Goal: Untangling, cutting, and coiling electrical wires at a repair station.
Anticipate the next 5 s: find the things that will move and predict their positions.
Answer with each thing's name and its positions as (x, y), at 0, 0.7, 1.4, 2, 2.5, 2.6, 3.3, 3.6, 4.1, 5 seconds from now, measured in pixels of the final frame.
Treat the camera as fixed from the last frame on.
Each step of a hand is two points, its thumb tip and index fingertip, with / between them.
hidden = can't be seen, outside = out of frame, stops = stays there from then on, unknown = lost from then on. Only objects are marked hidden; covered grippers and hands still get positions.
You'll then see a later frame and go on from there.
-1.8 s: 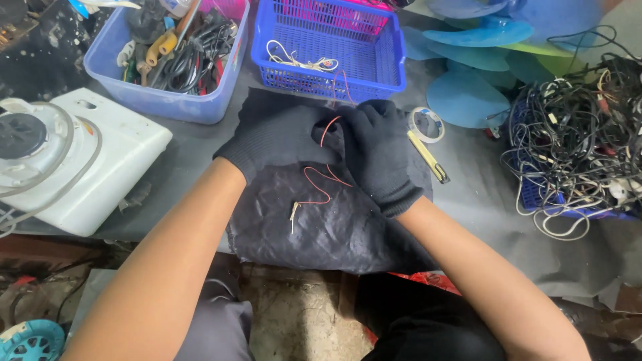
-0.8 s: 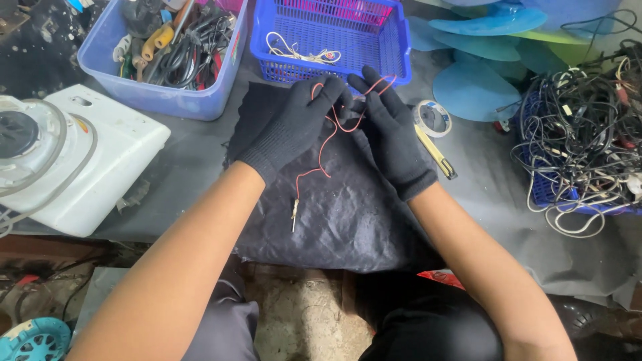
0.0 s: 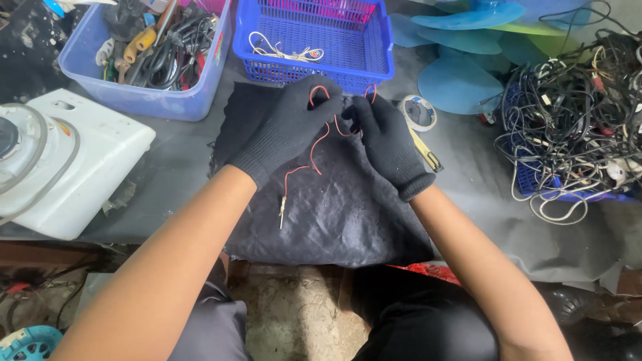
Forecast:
left hand: (340, 98)/(340, 91) (338, 115)/(331, 124) (342, 101)/(346, 104) (337, 112)/(327, 142) (347, 111)/(347, 126) (347, 111)/(347, 127) (335, 108)/(337, 127) (333, 104)/(334, 123) (350, 88)/(343, 117) (333, 101)/(335, 128)
right hand: (359, 93)/(347, 111) (321, 137)/(334, 136) (341, 125)/(336, 133) (339, 129)/(332, 142) (331, 117)/(334, 122) (327, 116)/(339, 106) (325, 115)/(318, 121) (326, 114)/(316, 124) (335, 117)/(327, 134) (317, 130)/(313, 147)

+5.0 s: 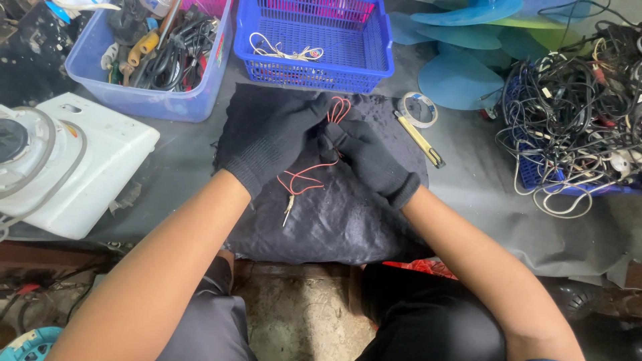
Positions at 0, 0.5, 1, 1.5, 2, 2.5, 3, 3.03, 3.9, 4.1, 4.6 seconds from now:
thin red wire with metal tip: (334, 122) (325, 131) (335, 112) (363, 112) (331, 109) (326, 108) (331, 110) (331, 109) (329, 110) (334, 107) (345, 105)
left hand: (330, 99)/(333, 126) (326, 87)/(329, 116) (338, 91)/(339, 94) (343, 126)/(340, 133) (320, 93)/(325, 110) (317, 94)/(328, 101) (325, 96)/(322, 110) (326, 96)/(323, 109) (332, 105)/(333, 105) (335, 103)/(335, 104) (339, 114)/(340, 119)
right hand: (316, 130)/(312, 146) (323, 109)/(313, 113) (331, 113)/(327, 131) (367, 90)/(356, 102) (340, 105)/(334, 106) (331, 117)/(337, 125) (347, 124)/(354, 119) (343, 123)/(351, 117) (333, 120)/(336, 123) (343, 108)/(344, 120) (351, 100)/(350, 115)

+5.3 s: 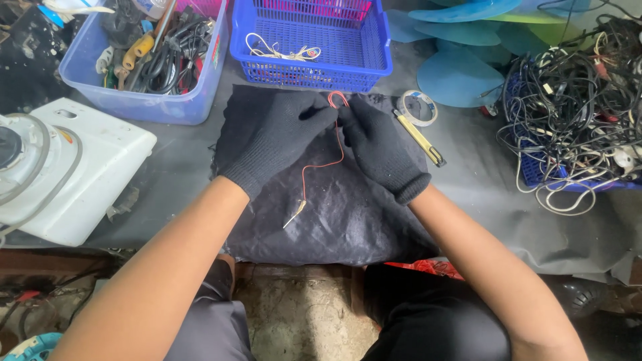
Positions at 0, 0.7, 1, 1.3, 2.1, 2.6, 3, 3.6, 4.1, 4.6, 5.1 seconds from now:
thin red wire with metal tip: (338, 110) (339, 114) (339, 115) (335, 118) (337, 117) (352, 118) (348, 118) (366, 109) (365, 113) (367, 113) (364, 120)
left hand: (332, 109)/(333, 114) (333, 105)/(333, 109) (334, 99)/(335, 102) (331, 101)/(329, 103) (332, 97)/(326, 110) (334, 114)/(327, 124) (313, 134)/(306, 141) (314, 183)/(305, 186) (353, 152)/(337, 157) (326, 130)/(323, 146) (322, 131)/(321, 143)
right hand: (343, 105)/(341, 125) (331, 121)/(332, 133) (333, 120)/(329, 133) (316, 125)/(327, 125) (320, 118)/(325, 132) (341, 107)/(335, 122) (342, 106)/(336, 120) (365, 92)/(357, 103) (367, 87)/(358, 101) (371, 92)/(359, 106) (360, 87)/(353, 111)

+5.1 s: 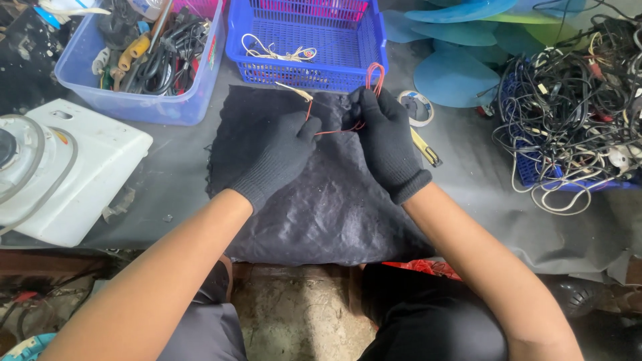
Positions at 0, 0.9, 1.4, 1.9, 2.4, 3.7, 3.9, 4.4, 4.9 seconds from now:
thin red wire with metal tip: (359, 118) (325, 112) (321, 116) (327, 122) (322, 113) (318, 139) (303, 138) (313, 129) hidden
left hand: (318, 129)/(317, 142) (316, 131)/(316, 134) (312, 103)/(307, 123) (325, 112)/(309, 123) (314, 92)/(312, 108) (302, 136)/(295, 129) (305, 133)/(296, 131) (312, 128)/(294, 135) (311, 136)/(297, 147)
right hand: (355, 85)/(348, 109) (326, 115)/(324, 125) (316, 124)/(316, 138) (310, 130)/(316, 112) (324, 120)/(324, 137) (330, 128)/(327, 103) (309, 154)/(296, 119) (324, 137)/(324, 130) (327, 136)/(329, 129)

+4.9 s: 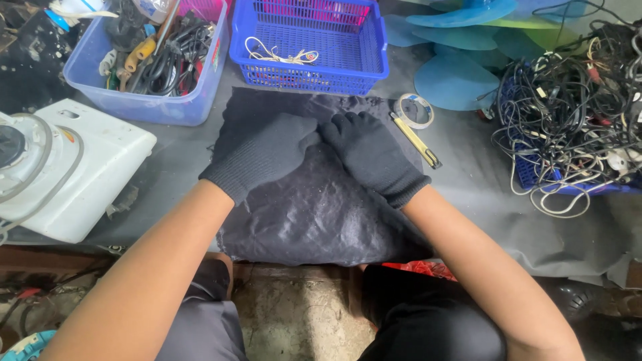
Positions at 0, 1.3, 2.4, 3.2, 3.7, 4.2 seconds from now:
thin red wire with metal tip: hidden (359, 138) (345, 111) (358, 117) stops
roll of clear tape: (414, 110) (412, 110) (395, 90) (378, 106) (377, 107) (379, 112)
left hand: (312, 140)/(298, 150) (346, 141)/(332, 143) (324, 137)/(304, 133) (352, 119)/(336, 121) (336, 115)/(330, 128) (337, 126)/(328, 128)
right hand: (328, 140)/(329, 133) (399, 122)/(400, 111) (375, 119)/(381, 110) (358, 143)/(361, 133) (360, 141)/(360, 146) (361, 141)/(358, 139)

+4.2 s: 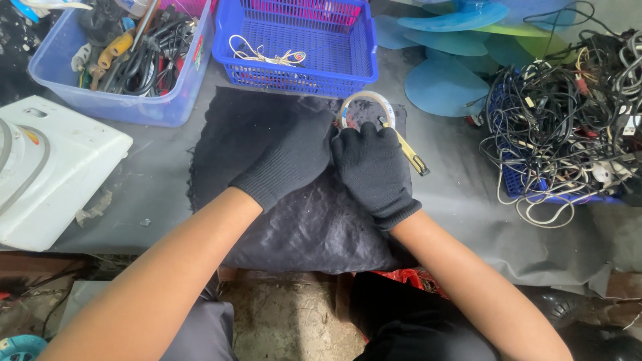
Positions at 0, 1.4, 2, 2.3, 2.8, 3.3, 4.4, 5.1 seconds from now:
thin red wire with metal tip: (348, 120) (347, 112) (335, 92) (337, 100) (337, 98) (334, 98) (318, 90) (298, 86)
roll of clear tape: (367, 116) (376, 115) (384, 114) (376, 117) (375, 118) (371, 123) (324, 173) (334, 143)
left hand: (325, 129)/(316, 130) (340, 114)/(324, 131) (351, 97)/(330, 115) (353, 106)/(330, 118) (344, 106)/(334, 107) (342, 113)/(337, 101) (316, 104)/(309, 116) (308, 109)/(303, 113)
right hand: (348, 145)/(346, 143) (340, 152)/(351, 156) (349, 137)/(345, 138) (343, 143)/(338, 143) (343, 143)/(341, 146) (338, 148)/(345, 158) (341, 150)/(340, 139) (331, 145)/(342, 140)

